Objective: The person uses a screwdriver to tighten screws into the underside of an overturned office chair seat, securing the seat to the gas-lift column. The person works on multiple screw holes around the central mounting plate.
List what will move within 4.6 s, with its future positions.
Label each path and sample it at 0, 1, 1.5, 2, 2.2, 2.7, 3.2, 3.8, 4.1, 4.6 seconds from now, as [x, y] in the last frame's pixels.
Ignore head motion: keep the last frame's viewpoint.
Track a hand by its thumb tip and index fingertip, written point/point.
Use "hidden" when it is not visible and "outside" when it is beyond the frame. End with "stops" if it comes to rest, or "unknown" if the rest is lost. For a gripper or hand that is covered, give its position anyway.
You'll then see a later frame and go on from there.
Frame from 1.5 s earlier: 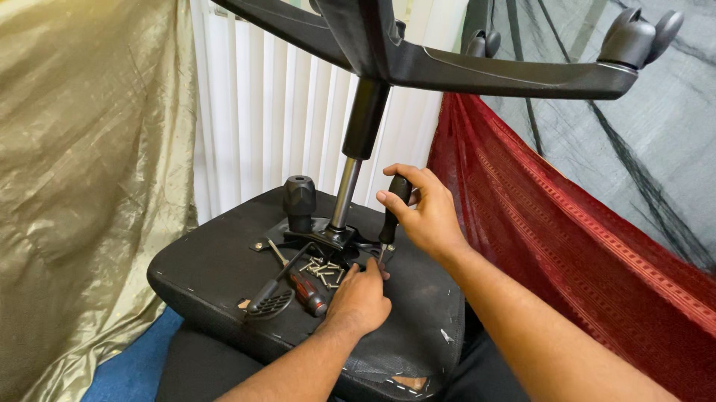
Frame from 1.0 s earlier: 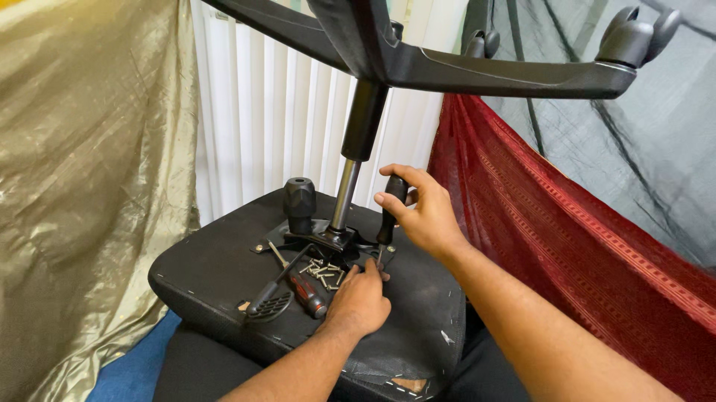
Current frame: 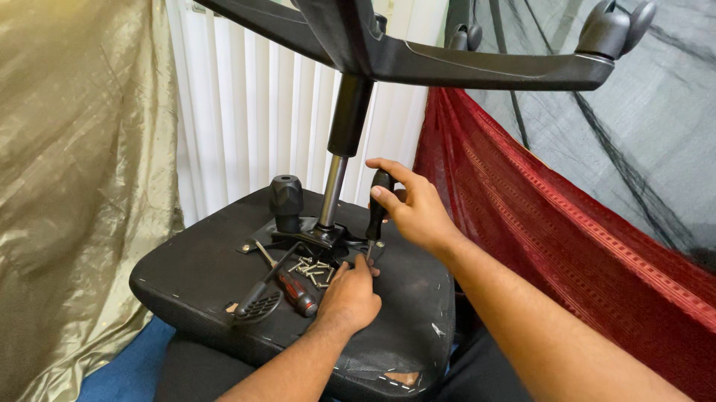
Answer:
right hand: [373, 193]/[367, 165] [378, 192]/[374, 168] [369, 193]/[367, 168] [372, 197]/[367, 171] [365, 198]/[372, 173] [374, 195]/[374, 172] [383, 199]/[385, 167] [372, 202]/[381, 168] [381, 198]/[377, 165] [373, 196]/[366, 165]

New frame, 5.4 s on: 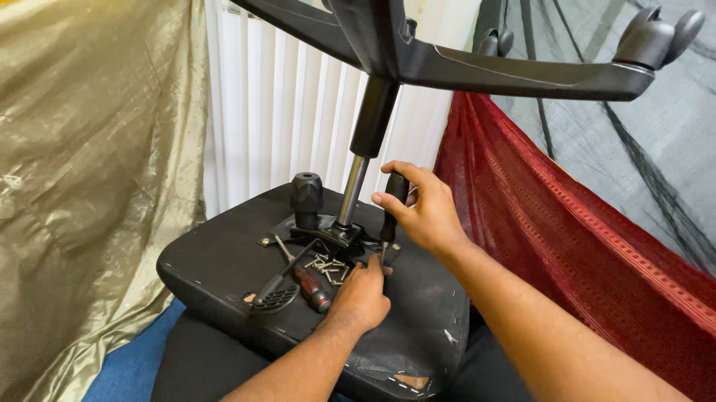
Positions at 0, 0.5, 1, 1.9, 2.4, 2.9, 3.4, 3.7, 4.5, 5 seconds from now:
black-handled screwdriver: [390, 220] [394, 220] [396, 217] [390, 218] [395, 216] [405, 215] [399, 216] [395, 215] [402, 214] [402, 214]
right hand: [380, 200]/[387, 172] [384, 196]/[391, 170] [388, 190]/[394, 167] [384, 195]/[385, 171] [386, 191]/[394, 165] [403, 190]/[408, 169] [391, 190]/[402, 170] [395, 187]/[388, 162] [397, 183]/[405, 164] [392, 186]/[403, 165]

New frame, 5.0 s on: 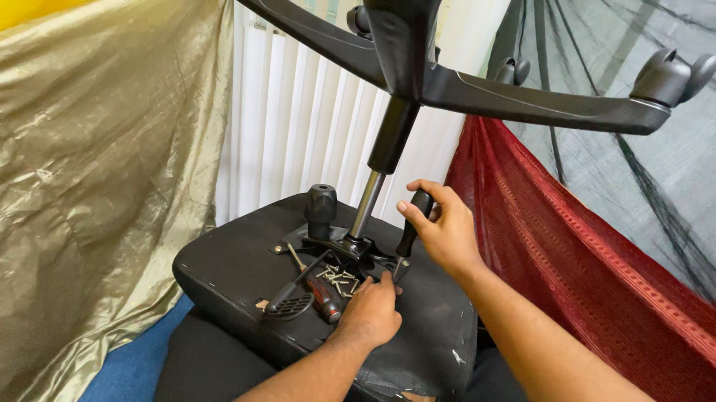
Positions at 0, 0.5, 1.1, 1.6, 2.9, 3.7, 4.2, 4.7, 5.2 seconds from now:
black-handled screwdriver: [409, 234] [408, 235] [410, 239] [481, 286] [491, 341] [492, 337] [490, 351] [470, 389] [480, 313]
red-and-black-handled screwdriver: [313, 284] [313, 284] [313, 284] [313, 284] [316, 282] [240, 252] [228, 232] [223, 248] [215, 265]
black office chair: [354, 241] [354, 241] [354, 241] [354, 241] [354, 241] [354, 241] [344, 230] [340, 240] [339, 245]
left hand: [386, 312]/[392, 291] [385, 311]/[390, 289] [383, 313]/[388, 290] [387, 311]/[385, 273] [295, 246]/[309, 237] [233, 258]/[235, 249] [241, 226]/[217, 219] [239, 237]/[206, 248] [230, 250]/[188, 263]
right hand: [401, 207]/[412, 187] [401, 208]/[409, 190] [401, 215]/[413, 194] [498, 241]/[505, 236] [458, 309]/[470, 310] [458, 310]/[469, 302] [451, 298]/[458, 318] [450, 301]/[436, 316] [454, 306]/[445, 311]

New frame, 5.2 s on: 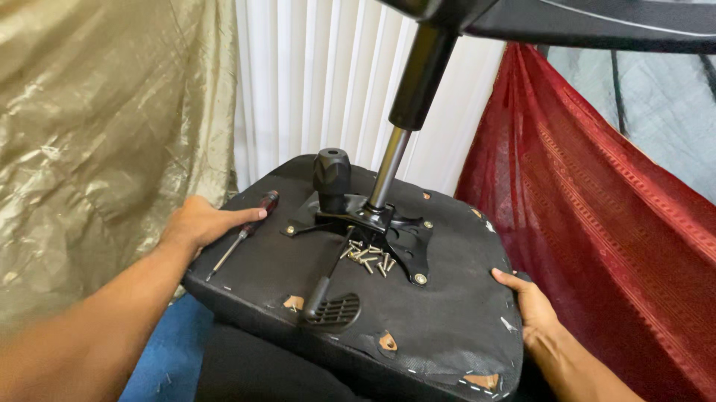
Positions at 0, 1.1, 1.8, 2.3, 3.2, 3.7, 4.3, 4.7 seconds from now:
black-handled screwdriver: [522, 281] [544, 267] [551, 269] [566, 259] [580, 282] [571, 277] [579, 276] [584, 278]
red-and-black-handled screwdriver: [244, 233] [257, 240] [246, 244] stops
left hand: [257, 217]/[216, 230] [275, 221]/[229, 223] [359, 259]/[349, 252] [335, 258]/[322, 254] [493, 343]/[509, 344] [492, 361]/[499, 357] [505, 366]/[507, 355] [510, 367]/[510, 355]
right hand: [494, 274]/[482, 278] [518, 257]/[520, 273] [546, 207]/[548, 217] [580, 187]/[570, 188] [599, 214]/[582, 205] [589, 209]/[570, 201] [598, 207]/[581, 198] [605, 210]/[586, 200]

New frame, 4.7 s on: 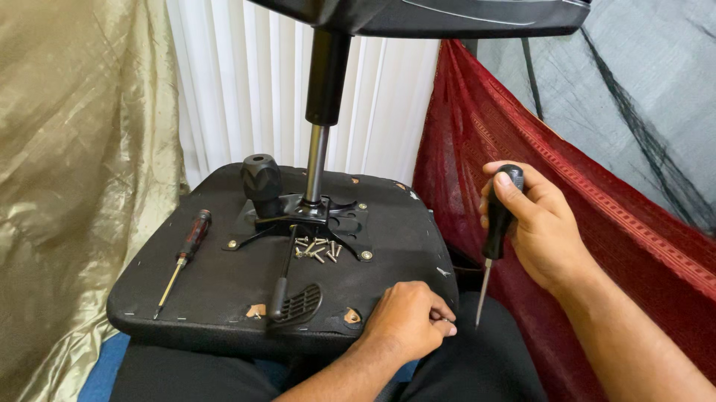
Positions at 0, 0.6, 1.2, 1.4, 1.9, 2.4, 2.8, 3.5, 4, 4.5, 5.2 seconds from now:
black-handled screwdriver: [494, 239] [497, 247] [484, 239] [482, 240] [483, 245] [487, 241] [487, 244] [471, 255] [474, 246] stops
left hand: [451, 331]/[451, 321] [450, 326]/[448, 310] [449, 330]/[452, 293] [448, 330]/[451, 297] [451, 331]/[448, 310] [450, 326]/[445, 310] [446, 318]/[440, 314] stops
right hand: [500, 178]/[487, 172] [506, 183]/[490, 177] [502, 184]/[491, 170] [503, 186]/[493, 171] [491, 194]/[495, 177] [499, 190]/[504, 167] [506, 204]/[511, 171] [456, 228]/[474, 186] [475, 212]/[482, 175] [472, 209]/[474, 171] [476, 212]/[478, 174]

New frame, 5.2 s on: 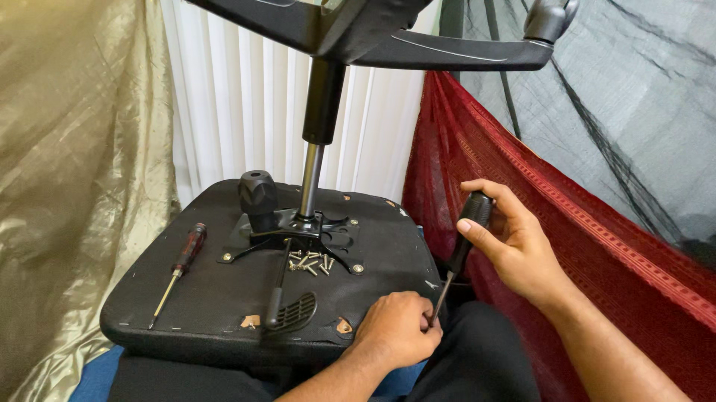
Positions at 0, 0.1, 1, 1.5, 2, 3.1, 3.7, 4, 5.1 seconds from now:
right hand: [461, 225]/[462, 189] [461, 225]/[465, 190] [486, 223]/[485, 185] [489, 215]/[482, 189] [486, 211]/[477, 189] [460, 217]/[451, 195] [467, 220]/[466, 204] [479, 221]/[469, 196] [460, 221]/[458, 192]

